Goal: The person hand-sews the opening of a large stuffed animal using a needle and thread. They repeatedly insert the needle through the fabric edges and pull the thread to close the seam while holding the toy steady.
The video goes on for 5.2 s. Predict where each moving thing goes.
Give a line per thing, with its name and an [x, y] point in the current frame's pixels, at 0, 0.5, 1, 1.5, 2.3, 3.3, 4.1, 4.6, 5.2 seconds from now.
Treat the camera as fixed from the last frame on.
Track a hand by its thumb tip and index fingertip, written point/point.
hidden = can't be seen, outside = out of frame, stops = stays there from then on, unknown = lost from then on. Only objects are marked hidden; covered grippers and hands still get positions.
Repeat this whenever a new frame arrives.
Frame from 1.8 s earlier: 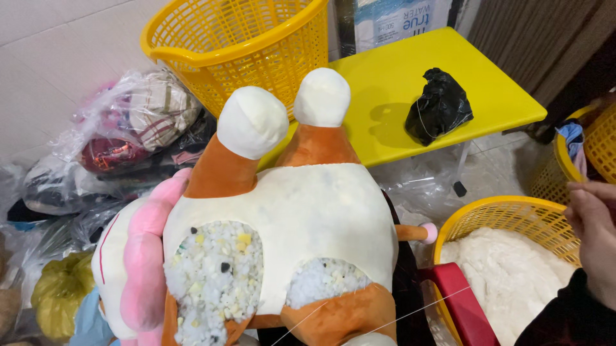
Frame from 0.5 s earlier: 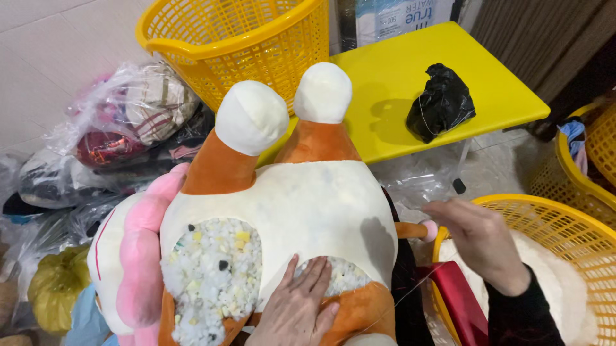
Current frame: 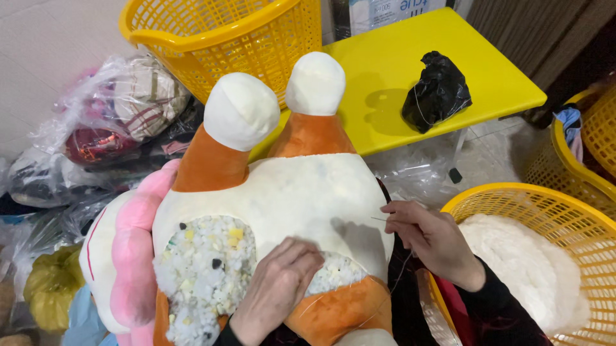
sewing needle: [380, 219] [362, 236] [343, 250] [343, 245] [343, 247] [342, 250] [338, 250] stops
white thread: [399, 274] [313, 306] hidden hidden hidden [378, 311] stops
left hand: [318, 269]/[319, 259] [323, 269]/[314, 251] [323, 270]/[321, 244] [328, 256]/[317, 242] [326, 257]/[321, 246] [330, 259]/[320, 244] [323, 256]/[326, 247] [322, 256]/[323, 245] [320, 255]/[321, 247]
right hand: [397, 227]/[388, 215] [369, 236]/[366, 232] [358, 253]/[351, 245] [357, 250]/[352, 243] [356, 251]/[351, 243] [355, 250]/[351, 246] [357, 249]/[348, 245] stops

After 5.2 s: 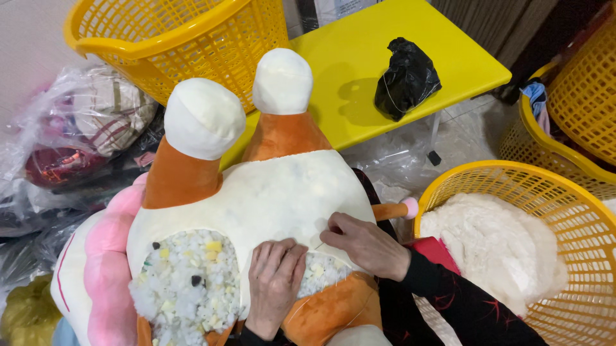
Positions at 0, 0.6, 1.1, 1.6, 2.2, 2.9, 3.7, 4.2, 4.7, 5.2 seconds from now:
sewing needle: [317, 247] [309, 252] hidden hidden hidden [463, 149] [302, 289] [294, 292] stops
white thread: [364, 306] hidden hidden [377, 234] [306, 296] [388, 220] hidden hidden hidden hidden
left hand: [302, 254]/[302, 246] [298, 259]/[299, 257] [290, 268]/[284, 262] [296, 284]/[296, 285] [257, 330]/[256, 330] [272, 236]/[270, 217] [281, 305]/[279, 299] stops
right hand: [340, 247]/[326, 237] [319, 251]/[316, 246] [308, 262]/[301, 256] [493, 131]/[482, 140] [459, 145]/[450, 146] [452, 149]/[457, 140] [311, 280]/[310, 279] [303, 285]/[302, 280] [314, 279]/[301, 281] [311, 278]/[302, 282]

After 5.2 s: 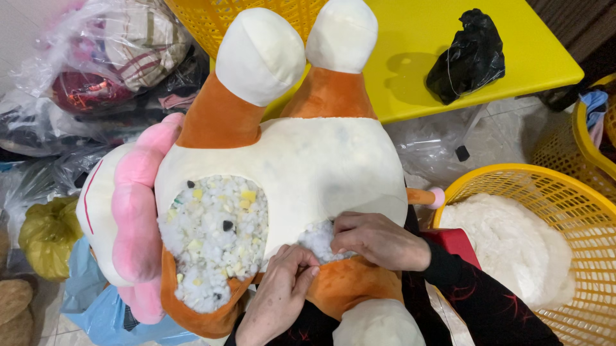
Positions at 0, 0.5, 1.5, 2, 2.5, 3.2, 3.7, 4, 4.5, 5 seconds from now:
sewing needle: [326, 259] [323, 263] [426, 276] [431, 232] [435, 202] [427, 206] [422, 210] [418, 212] [297, 199] [275, 208]
white thread: hidden hidden [390, 284] [391, 285] [390, 276] [393, 275] [374, 274] [361, 280] [353, 282] [333, 275]
left hand: [316, 269]/[314, 268] [317, 268]/[313, 266] [362, 304]/[365, 280] [296, 335]/[289, 331] [302, 326]/[296, 322] [295, 300]/[296, 291] [296, 290]/[294, 281] [301, 279]/[302, 275] [295, 270]/[295, 265] [275, 288]/[281, 262]
right hand: [347, 250]/[337, 251] [334, 260]/[333, 258] [490, 255]/[469, 260] [533, 179]/[508, 187] [448, 206]/[439, 204] [476, 197]/[471, 190] [476, 213]/[468, 182] [448, 226]/[426, 208] [310, 202]/[313, 202] [302, 189]/[293, 169]

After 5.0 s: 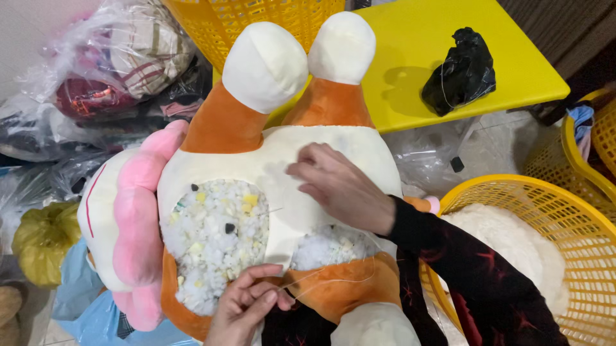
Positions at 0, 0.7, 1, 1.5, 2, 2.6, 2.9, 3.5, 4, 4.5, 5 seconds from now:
white thread: [332, 281] [199, 277] [247, 273] [334, 265] [311, 276] [316, 274] [308, 278] [291, 283] [324, 277] [314, 283] [307, 286]
left hand: [275, 293]/[280, 268] [136, 297]/[148, 268] [133, 306]/[106, 290] [301, 276]/[299, 271] [285, 285]/[281, 289] [280, 290]/[282, 294] [292, 309]/[282, 314] [262, 297]/[264, 299] [314, 289]/[318, 299] [298, 298]/[302, 299] [283, 296]/[289, 291]
right hand: [303, 195]/[294, 175] [340, 240]/[334, 228] [360, 229]/[354, 221] [370, 263]/[366, 255] [379, 258]/[379, 251] [374, 268]/[376, 261] [375, 264]/[378, 256] [311, 277]/[316, 268] [308, 333]/[313, 325] [291, 335]/[297, 329] [286, 336]/[294, 333]

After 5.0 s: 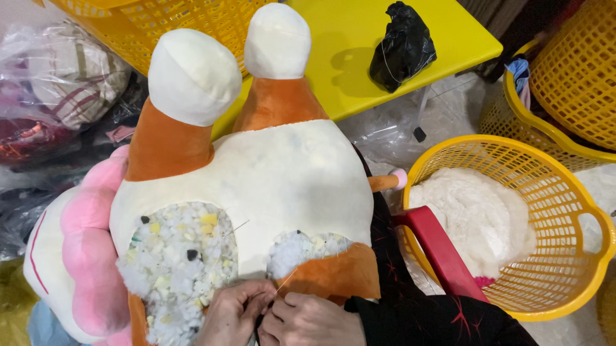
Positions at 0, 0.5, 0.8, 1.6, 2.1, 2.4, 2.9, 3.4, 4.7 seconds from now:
white thread: [286, 281] [271, 281] [263, 283] [281, 269] [264, 279] [261, 279] [294, 270] [255, 274] [289, 262]
left hand: [265, 295]/[272, 289] [250, 294]/[255, 286] [244, 295]/[247, 287] [268, 284]/[264, 285] [243, 295]/[245, 296] [243, 293]/[241, 291] [263, 269]/[270, 276] [207, 278]/[218, 283] [280, 265]/[280, 267]
right hand: [270, 335]/[278, 330] [289, 279]/[285, 269] [296, 272]/[282, 273] [319, 219]/[314, 200] [317, 218]/[313, 194] [345, 231]/[348, 225] [350, 245]/[350, 238] [349, 240]/[349, 233] [336, 225]/[340, 220]

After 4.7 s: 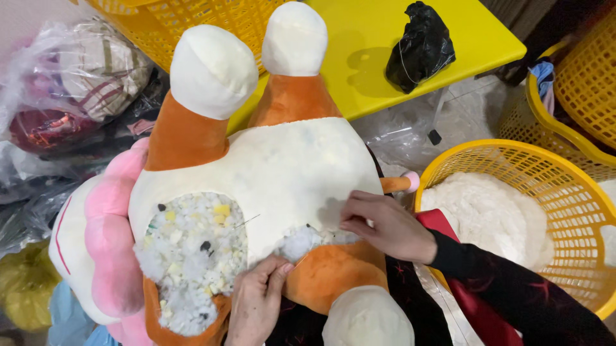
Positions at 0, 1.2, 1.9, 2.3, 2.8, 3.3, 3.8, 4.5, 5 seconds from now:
white thread: [296, 262] [298, 260] [308, 264] [308, 262] [280, 270] [291, 269] [277, 270] [288, 266] [285, 266]
left hand: [288, 265]/[287, 266] [290, 261]/[290, 264] [296, 269]/[295, 262] [299, 267]/[297, 267] [265, 268]/[266, 267] [284, 272]/[284, 279] [255, 261]/[256, 265] [253, 262]/[259, 267] [263, 268]/[268, 272]
right hand: [345, 227]/[350, 223] [331, 239]/[328, 228] [357, 230]/[359, 225] [359, 253]/[363, 245] [361, 243]/[366, 238] [327, 251]/[330, 242] [341, 244]/[343, 233] [362, 249]/[368, 245] [310, 258]/[295, 257]

